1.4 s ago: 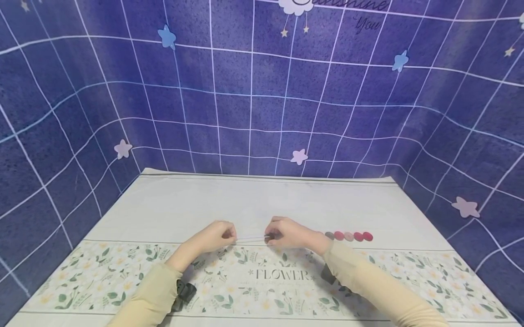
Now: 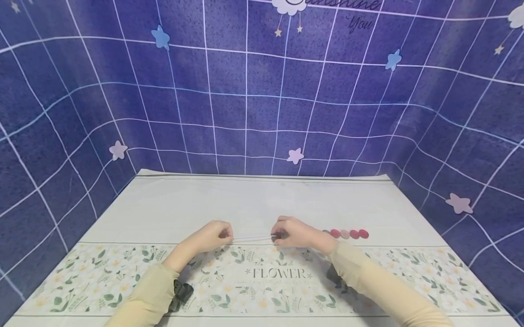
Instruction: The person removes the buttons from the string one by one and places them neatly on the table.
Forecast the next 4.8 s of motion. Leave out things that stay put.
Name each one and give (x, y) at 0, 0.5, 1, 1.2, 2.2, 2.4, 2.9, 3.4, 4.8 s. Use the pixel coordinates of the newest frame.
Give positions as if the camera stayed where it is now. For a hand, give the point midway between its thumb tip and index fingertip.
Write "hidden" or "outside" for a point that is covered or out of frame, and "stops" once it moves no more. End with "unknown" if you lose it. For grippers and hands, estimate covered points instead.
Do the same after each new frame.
dark button: (275, 237) (277, 237) (280, 236) (281, 236) (286, 236) (287, 236) (289, 236) (292, 235) (296, 235)
right hand: (267, 239) (269, 239) (272, 238) (273, 238) (278, 237) (278, 237) (281, 238) (284, 236) (286, 236)

